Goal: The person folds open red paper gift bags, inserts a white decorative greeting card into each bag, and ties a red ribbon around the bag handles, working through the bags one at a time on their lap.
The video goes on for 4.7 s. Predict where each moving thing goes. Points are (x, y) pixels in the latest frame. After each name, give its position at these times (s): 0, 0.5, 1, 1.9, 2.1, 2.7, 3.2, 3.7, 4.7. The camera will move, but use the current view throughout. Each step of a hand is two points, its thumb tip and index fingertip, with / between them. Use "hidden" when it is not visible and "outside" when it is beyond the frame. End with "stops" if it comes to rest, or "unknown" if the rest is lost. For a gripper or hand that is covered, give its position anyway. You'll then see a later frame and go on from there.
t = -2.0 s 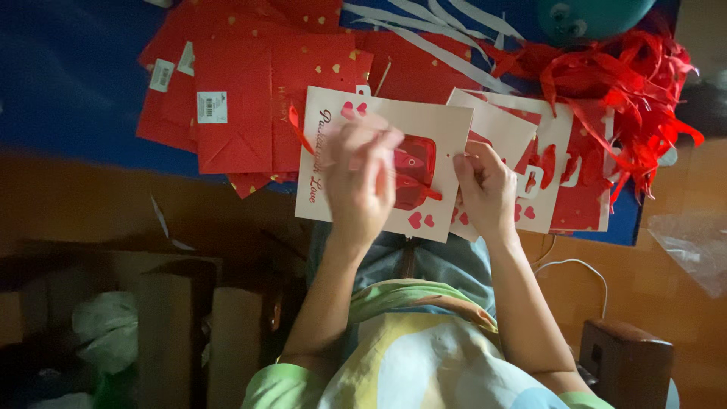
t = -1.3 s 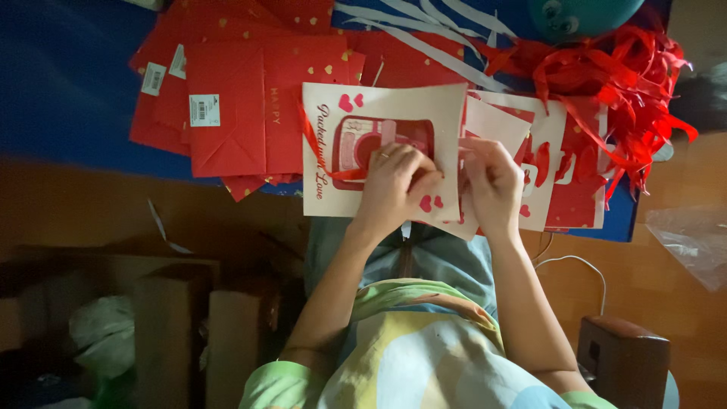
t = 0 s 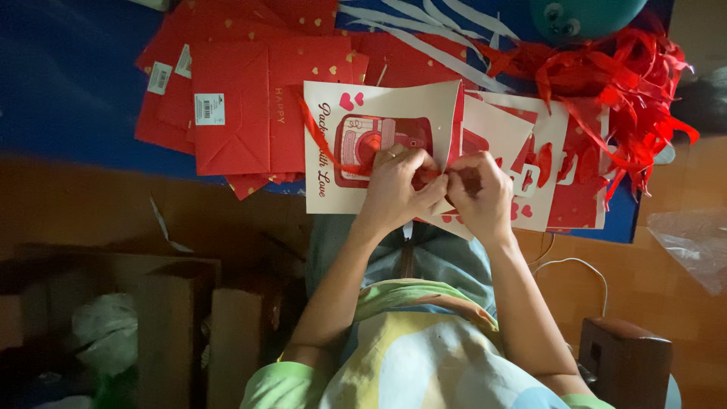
red ribbon handle: (324, 148) (343, 145) (351, 158) (354, 166) (354, 168) (438, 173) (448, 177) (452, 182) (459, 172)
right hand: (455, 175)/(460, 168) (448, 176)/(451, 160) (471, 159)/(471, 155) (454, 173)/(459, 157) (445, 177)/(447, 166) (444, 178)/(448, 164) (450, 177)/(450, 162) (449, 184)/(450, 162) (449, 176)/(458, 160)

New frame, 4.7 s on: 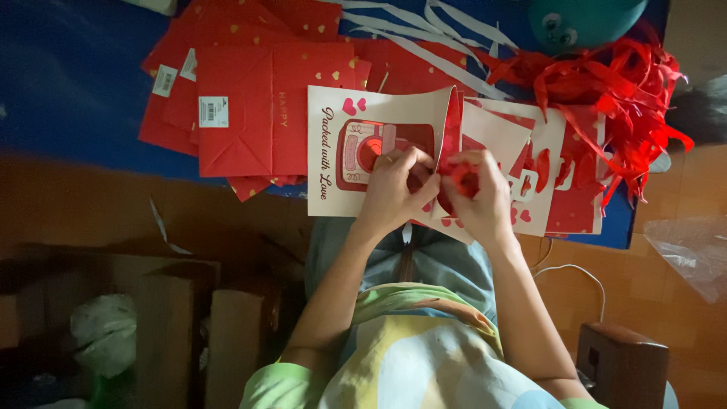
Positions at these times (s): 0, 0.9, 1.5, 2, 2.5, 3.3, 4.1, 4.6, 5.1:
white 'Packed with Love' gift bag: (383, 151) (383, 152) (382, 152) (383, 154) (380, 154) (378, 154) (517, 2) (519, 15) (515, 23)
red ribbon handle: (459, 177) (455, 186) (453, 189) (533, 171) (631, 109) hidden hidden hidden hidden
white 'Packed with Love' gift bag: (491, 133) (491, 133) (491, 133) (491, 133) (491, 133) (491, 133) (491, 133) (491, 133) (434, 153)
left hand: (438, 179)/(429, 169) (428, 186)/(425, 177) (432, 188)/(422, 178) (454, 184)/(428, 173) (463, 188)/(430, 170) (419, 166)/(414, 154) (442, 172)/(442, 165) (446, 176)/(446, 169) (493, 215)/(478, 152)
right hand: (449, 181)/(458, 165) (450, 192)/(447, 171) (448, 195)/(442, 171) (529, 161)/(524, 165) (614, 109)/(623, 92) (431, 205)/(441, 172) outside outside (525, 138)/(530, 121)

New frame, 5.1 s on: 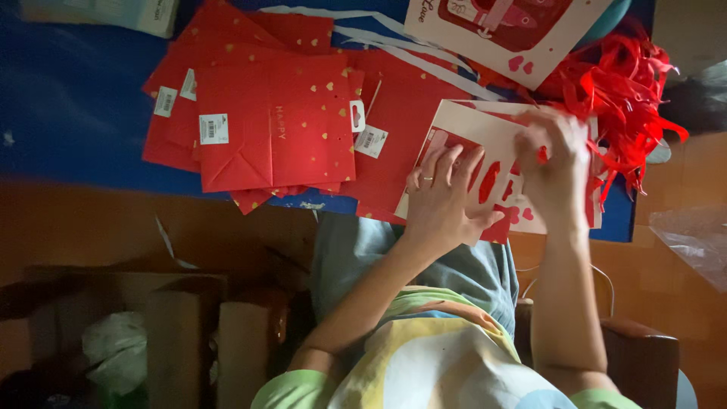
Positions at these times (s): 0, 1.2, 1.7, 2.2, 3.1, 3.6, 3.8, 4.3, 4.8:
red ribbon handle: (488, 182) (488, 182) (468, 180) (459, 197) (463, 176) (464, 170) (457, 162) (470, 164) (474, 162)
left hand: (494, 214)/(476, 153) (449, 172)/(455, 161) (470, 166)/(464, 168) (456, 180)/(448, 177) (468, 188)/(470, 171) (461, 165)/(460, 157) (453, 154)/(451, 152) (469, 151)/(463, 144) (471, 150)/(465, 145)
right hand: (521, 137)/(525, 120) (486, 187)/(493, 149) (475, 178)/(473, 159) (483, 199)/(475, 179) (491, 189)/(493, 172) (488, 167)/(487, 159) stops

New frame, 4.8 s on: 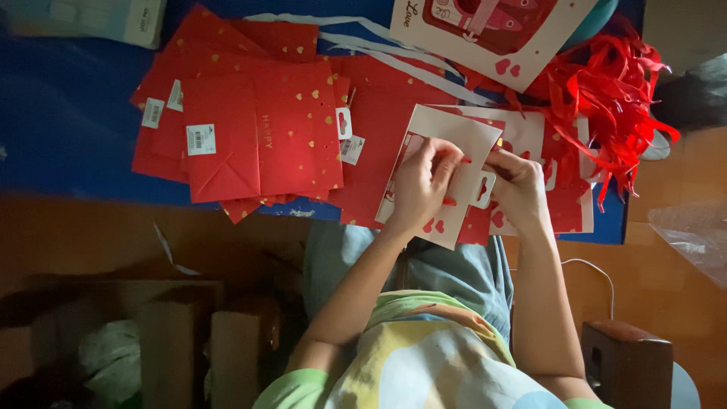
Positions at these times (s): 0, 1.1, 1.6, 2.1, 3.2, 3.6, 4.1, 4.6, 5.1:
white 'Packed with Love' gift bag: (415, 165) (414, 164) (410, 165) (407, 169) stops
red ribbon handle: (457, 170) (440, 160) (440, 166) (433, 171) (430, 171) (399, 157) (402, 124) (402, 131) (373, 131)
left hand: (462, 153)/(456, 148) (461, 156)/(455, 149) (448, 167)/(451, 156) (451, 168)/(444, 155) (446, 167)/(449, 156) (421, 144)/(419, 138) (450, 218)/(447, 199) (451, 210)/(435, 201) (439, 204)/(430, 194)
right hand: (481, 171)/(476, 160) (482, 168)/(478, 160) (481, 168)/(475, 158) (476, 177)/(470, 166) (468, 173)/(467, 164) (484, 175)/(471, 168) (493, 210)/(479, 196) (458, 218)/(460, 206) (448, 214)/(450, 207)

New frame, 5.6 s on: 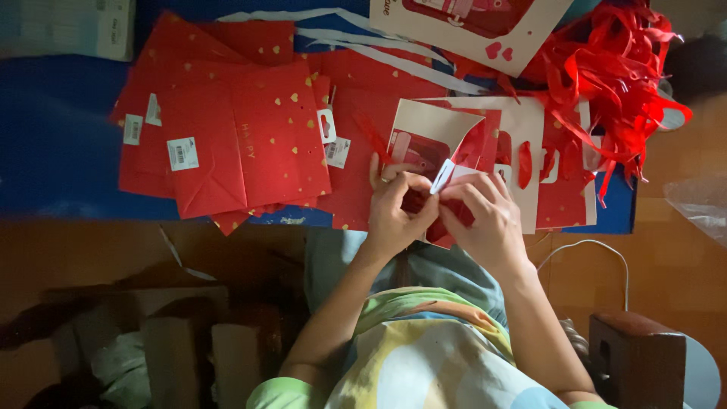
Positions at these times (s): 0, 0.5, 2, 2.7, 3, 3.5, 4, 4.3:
white 'Packed with Love' gift bag: (400, 162) (402, 160) (405, 160) (406, 161) (406, 160) (417, 168) stops
red ribbon handle: (373, 139) (382, 154) (483, 209) (471, 212) (473, 213) (497, 225) (502, 234) (496, 228)
left hand: (434, 196)/(426, 190) (439, 195)/(428, 191) (450, 204)/(437, 194) (440, 209)/(438, 193) (443, 205)/(443, 196) (457, 215)/(455, 209) (466, 223)/(465, 214) (463, 222)/(464, 207)
right hand: (445, 210)/(448, 198) (450, 207)/(453, 197) (464, 205)/(475, 191) (460, 211)/(467, 189) (460, 208)/(465, 197) (482, 215)/(484, 200) (485, 225)/(493, 223) (481, 221)/(486, 213)

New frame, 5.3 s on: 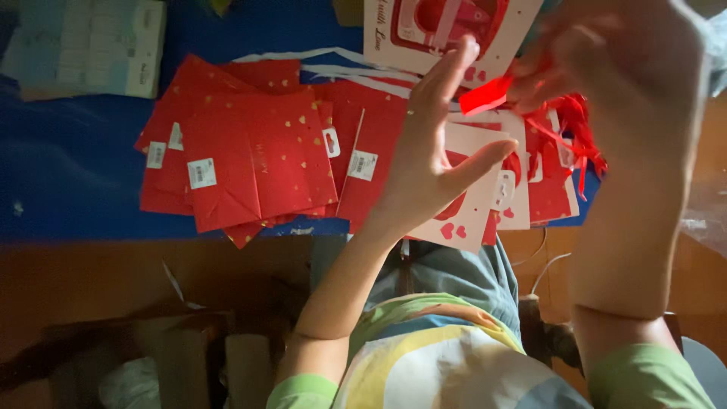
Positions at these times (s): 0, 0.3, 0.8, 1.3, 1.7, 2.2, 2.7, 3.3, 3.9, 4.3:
white 'Packed with Love' gift bag: (426, 180) (426, 180) (414, 179) (417, 168) (443, 165) (405, 188) (406, 187) (408, 189) (403, 189) (400, 189)
red ribbon handle: (488, 95) (500, 83) (499, 97) hidden hidden hidden hidden hidden hidden hidden
red ribbon handle: hidden hidden hidden hidden (499, 183) (470, 196) (456, 196) (449, 194) (450, 211) (443, 202)
left hand: (498, 153)/(455, 73) (464, 61)/(477, 34) (487, 203)/(487, 134) (445, 219)/(455, 204) (470, 197)/(480, 181) (474, 198)/(460, 189) (455, 198)/(441, 200) (446, 200)/(430, 203) (455, 195)/(457, 172) (445, 181)/(441, 171)
right hand: (573, 33)/(553, 28) (672, 40)/(675, 12) (596, 151)/(597, 135) (503, 208)/(489, 168) (511, 191)/(518, 163) (490, 198)/(482, 180) (489, 197)/(490, 155) (485, 204)/(482, 205) (472, 198)/(469, 186) (467, 198)/(464, 189)

